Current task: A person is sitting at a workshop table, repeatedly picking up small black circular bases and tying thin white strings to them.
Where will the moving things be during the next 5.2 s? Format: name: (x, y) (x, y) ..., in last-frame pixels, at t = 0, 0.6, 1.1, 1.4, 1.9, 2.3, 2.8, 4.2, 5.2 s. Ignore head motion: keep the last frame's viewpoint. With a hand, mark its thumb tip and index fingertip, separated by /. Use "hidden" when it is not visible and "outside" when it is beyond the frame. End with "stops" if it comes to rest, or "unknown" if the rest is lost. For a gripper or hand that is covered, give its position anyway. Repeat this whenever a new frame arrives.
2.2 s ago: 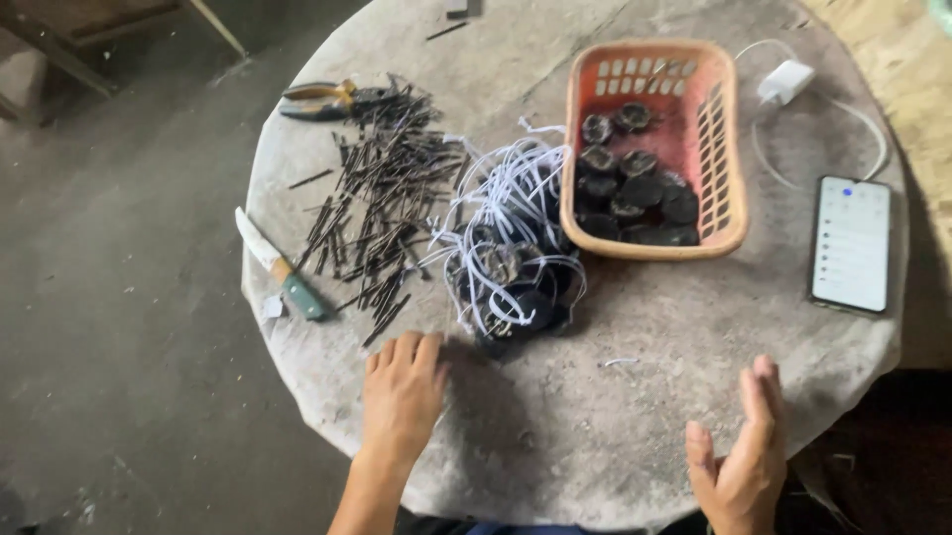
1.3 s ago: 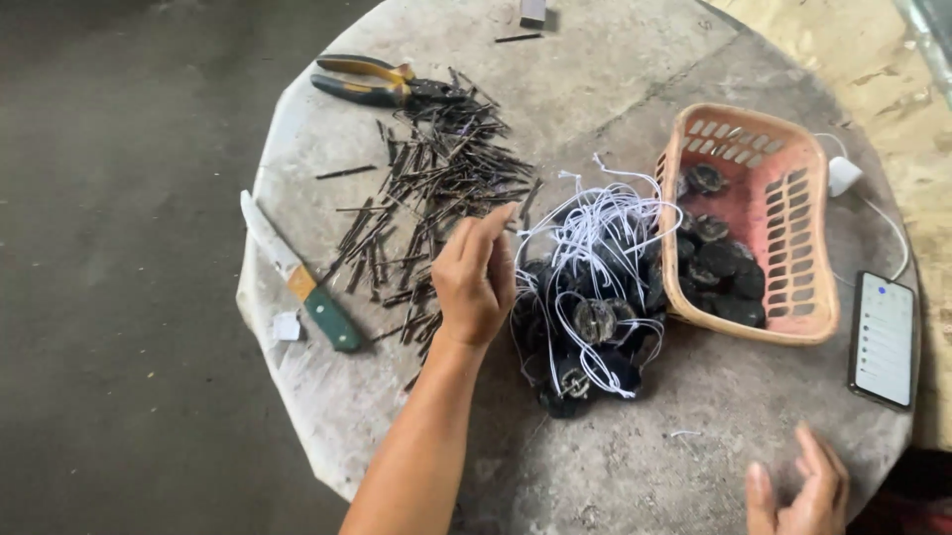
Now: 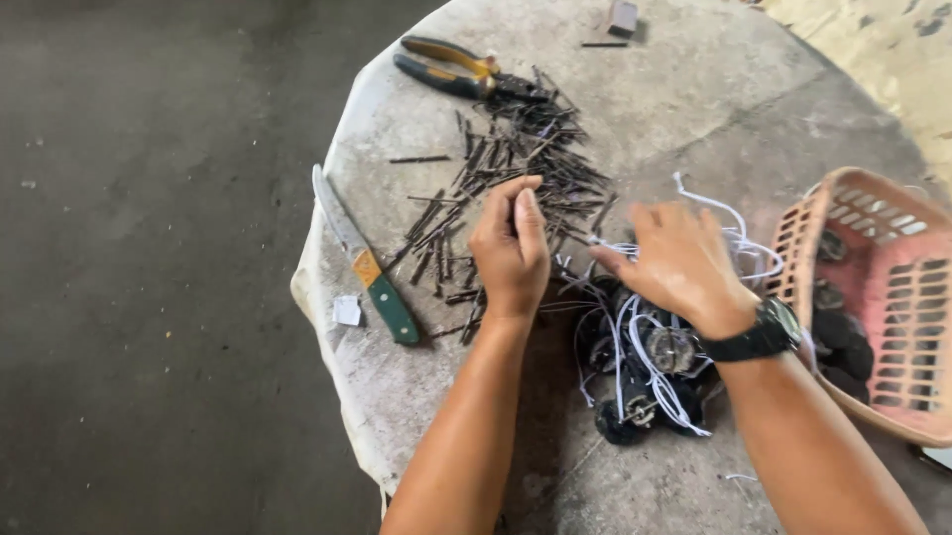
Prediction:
dark-handled awl: hidden (523, 183) (519, 183) (513, 178) (504, 177) (502, 181) (464, 217) (447, 243) (438, 239)
dark-handled awl: hidden hidden (615, 230) (610, 221) (628, 210) (646, 198) stops
pile of thin dark sticks: (513, 178) (513, 178) (513, 178) (513, 178) (513, 178) (513, 178) (513, 178) (521, 185) (532, 187)
left hand: (520, 195)/(537, 180) (521, 192)/(536, 188) (519, 193)/(534, 189) (515, 192)/(530, 189) (505, 187)/(521, 187) (505, 191)/(520, 191) (449, 184)/(468, 182) (405, 182)/(427, 180) (381, 187)/(402, 180)
right hand: (596, 249)/(635, 207) (642, 281)/(657, 256) (599, 310)/(606, 287) (615, 234)/(622, 210) (638, 200)/(638, 195) (645, 258)/(630, 246) (635, 253)/(635, 253) (544, 248)/(549, 232) (500, 298)/(493, 281)

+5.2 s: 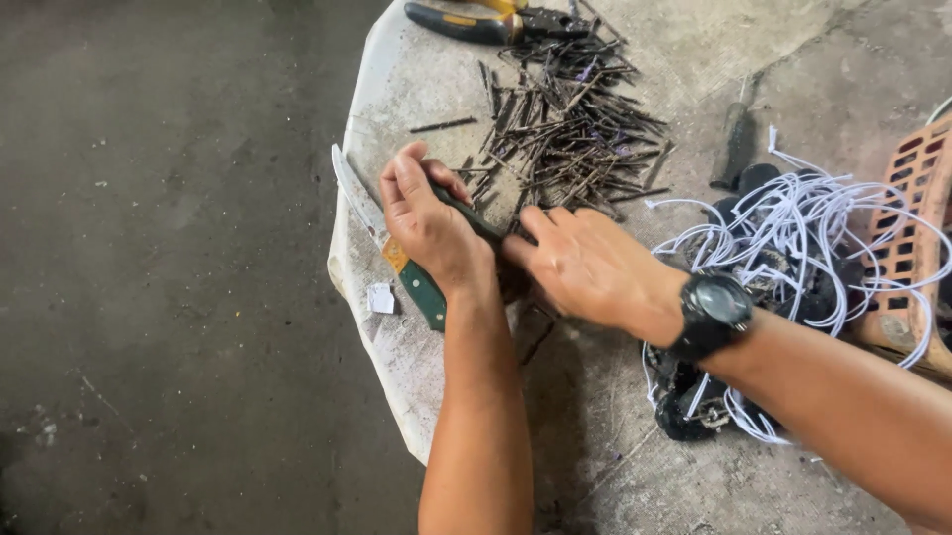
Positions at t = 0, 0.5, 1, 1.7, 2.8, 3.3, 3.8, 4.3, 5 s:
dark-handled awl: (463, 213) (441, 213) (440, 214) (454, 220) (451, 217) (453, 213) (457, 215) (466, 215) (466, 213)
pile of thin dark sticks: (565, 141) (551, 165) (552, 139) (538, 170) (539, 150) (539, 150) (539, 150) (546, 158) (538, 159)
left hand: (395, 161)/(417, 151) (363, 178)/(391, 166) (369, 174)/(392, 164) (384, 173)/(410, 163) (385, 174)/(406, 165) (386, 169)/(407, 160) (391, 168)/(414, 160) (401, 165)/(422, 156) (407, 163)/(429, 158)
right hand: (537, 271)/(529, 251) (562, 61)/(560, 55) outside (532, 70)/(535, 47) outside outside (553, 48)/(521, 30) (565, 94)/(574, 99) (630, 182)/(645, 155)

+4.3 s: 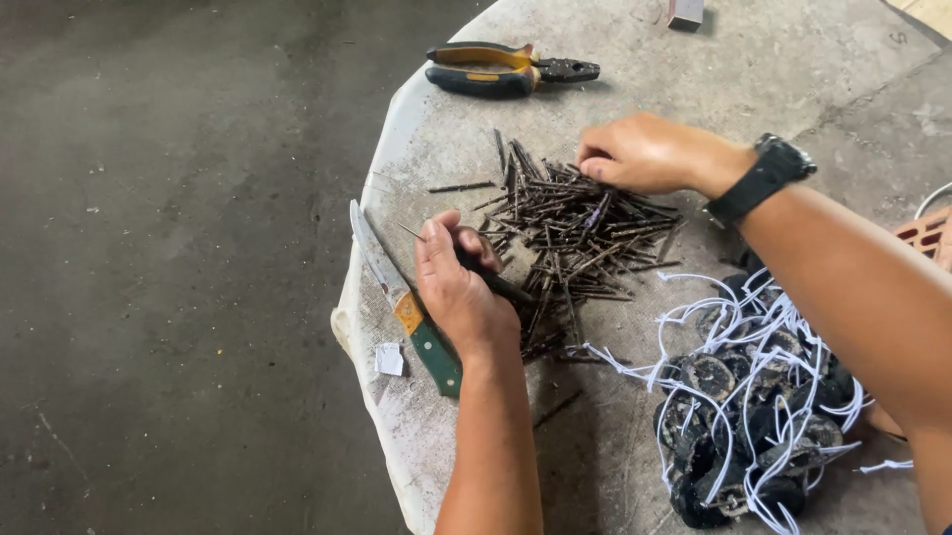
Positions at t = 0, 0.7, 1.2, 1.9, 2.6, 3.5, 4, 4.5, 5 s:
dark-handled awl: (489, 278) (489, 276) (493, 277) (498, 275) (533, 252) (603, 367) stops
pile of thin dark sticks: (577, 230) (564, 227) (554, 244) stops
left hand: (430, 226)/(451, 219) (436, 225)/(458, 221) (434, 226)/(458, 220) (436, 227)/(457, 219) (505, 218)/(537, 199) (842, 483)/(808, 406) outside outside outside/(710, 488)
right hand: (588, 165)/(595, 169) (651, 253)/(665, 228) (705, 266)/(698, 269) (675, 260)/(690, 238) (853, 458)/(822, 404) outside outside outside outside

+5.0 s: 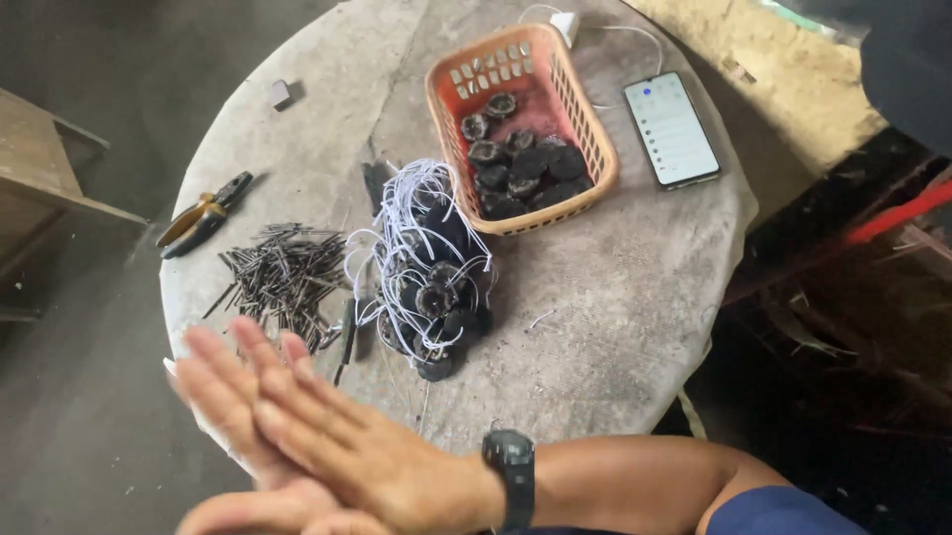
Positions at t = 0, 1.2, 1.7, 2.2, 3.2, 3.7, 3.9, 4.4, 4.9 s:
left hand: (238, 471)/(214, 372) outside/(122, 464) (364, 466)/(331, 398) outside (410, 434)/(390, 431) outside outside (273, 487)/(223, 480) (325, 448)/(267, 439)
right hand: (291, 508)/(231, 387) outside/(259, 506) (392, 446)/(368, 381) unknown

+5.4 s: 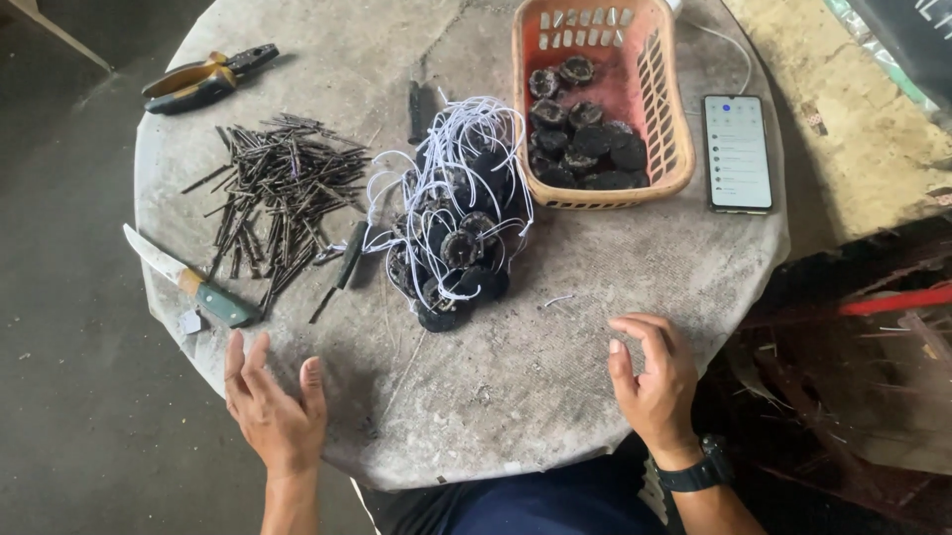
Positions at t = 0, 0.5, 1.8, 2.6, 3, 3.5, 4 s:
left hand: (311, 362)/(262, 337) (312, 355)/(267, 335) (301, 352)/(262, 346) stops
right hand: (618, 336)/(613, 322) (619, 333)/(616, 317) (642, 306)/(641, 284) (747, 198)/(789, 144) (770, 166)/(796, 141) (758, 192)/(785, 147) (761, 277)/(775, 258)

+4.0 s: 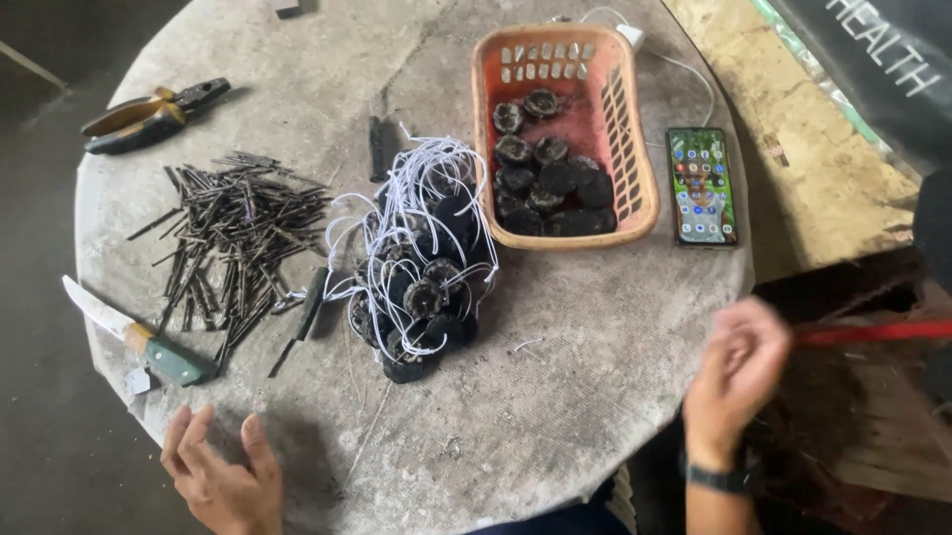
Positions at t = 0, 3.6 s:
left hand: (249, 416)/(208, 412) (298, 356)/(266, 337)
right hand: (728, 327)/(741, 306) (627, 309)/(643, 270)

